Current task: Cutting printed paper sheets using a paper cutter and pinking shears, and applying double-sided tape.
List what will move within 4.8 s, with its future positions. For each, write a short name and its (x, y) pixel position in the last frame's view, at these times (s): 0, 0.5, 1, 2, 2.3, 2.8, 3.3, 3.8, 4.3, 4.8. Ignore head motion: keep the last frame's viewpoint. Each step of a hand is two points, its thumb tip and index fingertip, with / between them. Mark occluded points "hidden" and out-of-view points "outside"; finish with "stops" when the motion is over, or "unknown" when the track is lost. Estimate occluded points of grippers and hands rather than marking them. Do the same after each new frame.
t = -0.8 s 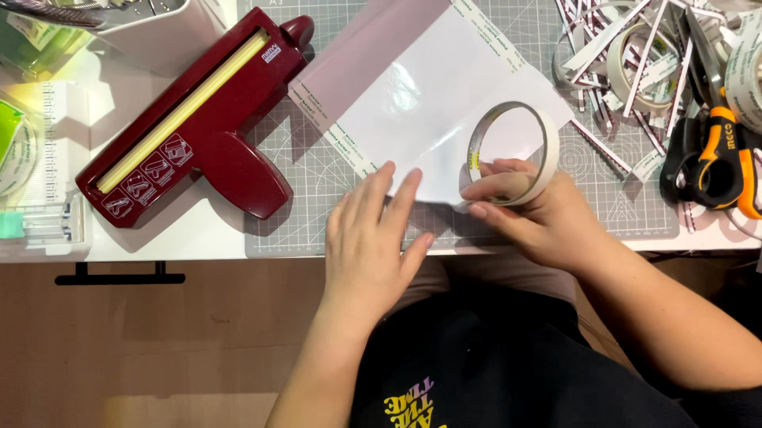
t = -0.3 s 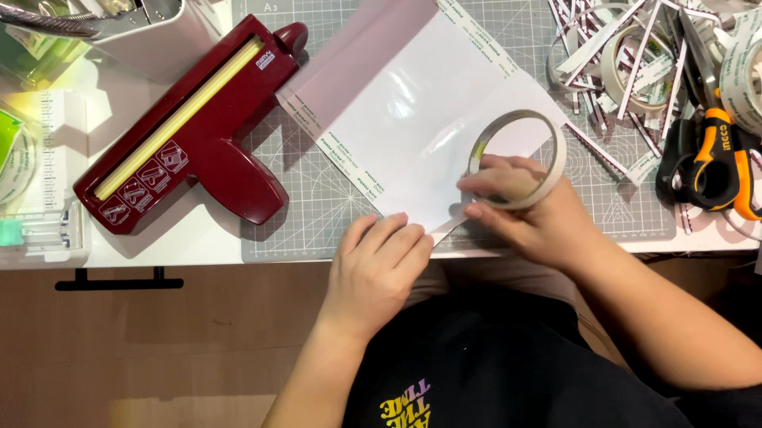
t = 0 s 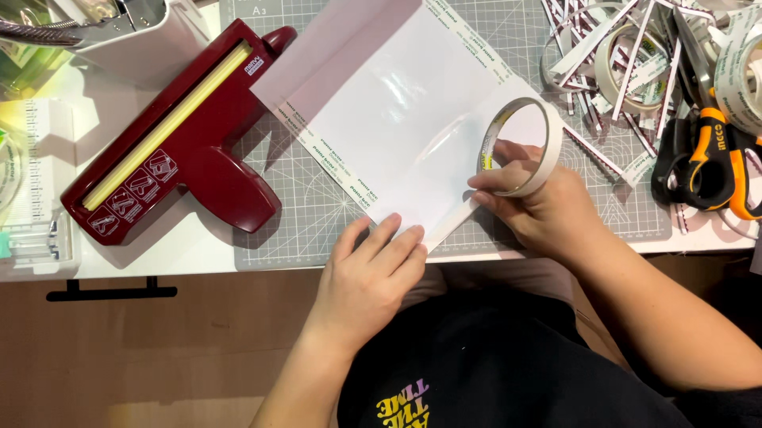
folded glossy printed paper sheet: (405, 109) (409, 110) (415, 108) (425, 126) (429, 122) (429, 118) (426, 117) (427, 125) (419, 148) (412, 147)
thin white double-sided tape roll: (519, 147) (515, 167) (508, 169) (546, 162) (625, 104) (615, 102) (575, 102) (585, 107) (592, 151) (604, 150)
left hand: (424, 256)/(426, 250) (425, 257)/(425, 252) (458, 259)/(451, 223) (518, 261)/(475, 210) (525, 261)/(483, 205) (527, 258)/(481, 202) (562, 244)/(499, 176) (492, 262)/(456, 205) (531, 289)/(511, 231) (537, 227)/(538, 181)
right hand: (479, 196)/(475, 183) (477, 195)/(478, 180) (476, 191)/(479, 178) (497, 198)/(478, 178) (563, 144)/(557, 132) (556, 146)/(556, 130) (551, 149)/(548, 134) (551, 149)/(548, 132) (548, 194)/(538, 173) (547, 183)/(546, 169)

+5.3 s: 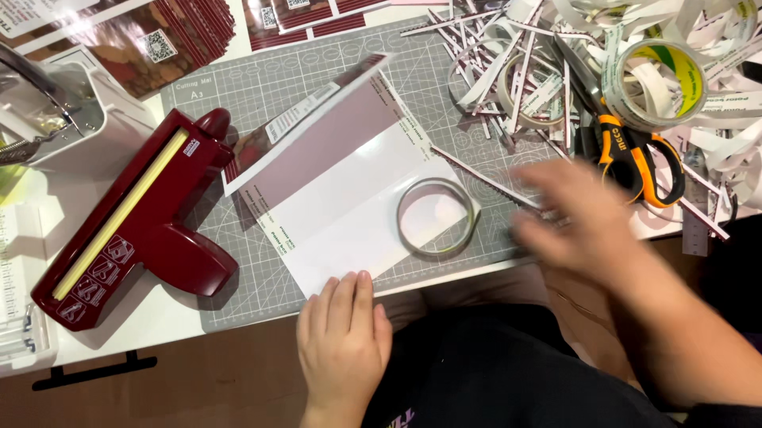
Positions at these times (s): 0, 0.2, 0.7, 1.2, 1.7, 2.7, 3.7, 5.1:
folded glossy printed paper sheet: (348, 184) (348, 188) (349, 194) (349, 204) (351, 197) (349, 192) (341, 187) (323, 187)
thin white double-sided tape roll: (436, 218) (436, 218) (423, 194) (423, 200) (415, 206) (412, 205) (500, 114) hidden
orange and black scissors: (612, 131) (615, 131) (613, 162) (552, 304) (541, 290) (574, 282) (601, 109) (593, 128)
left hand: (377, 304)/(366, 276) (417, 285)/(392, 260) (448, 223)/(445, 214) (448, 224)/(446, 219) (424, 233)/(441, 222) (417, 226)/(443, 216) (543, 153)/(540, 149) (334, 304)/(347, 274)
right hand: (524, 211)/(514, 168) (651, 163)/(664, 128) (637, 217)/(629, 152) (600, 327)/(530, 311) (578, 311)/(529, 305) (605, 313)/(558, 289) (597, 143)/(633, 130) (416, 256)/(416, 245)

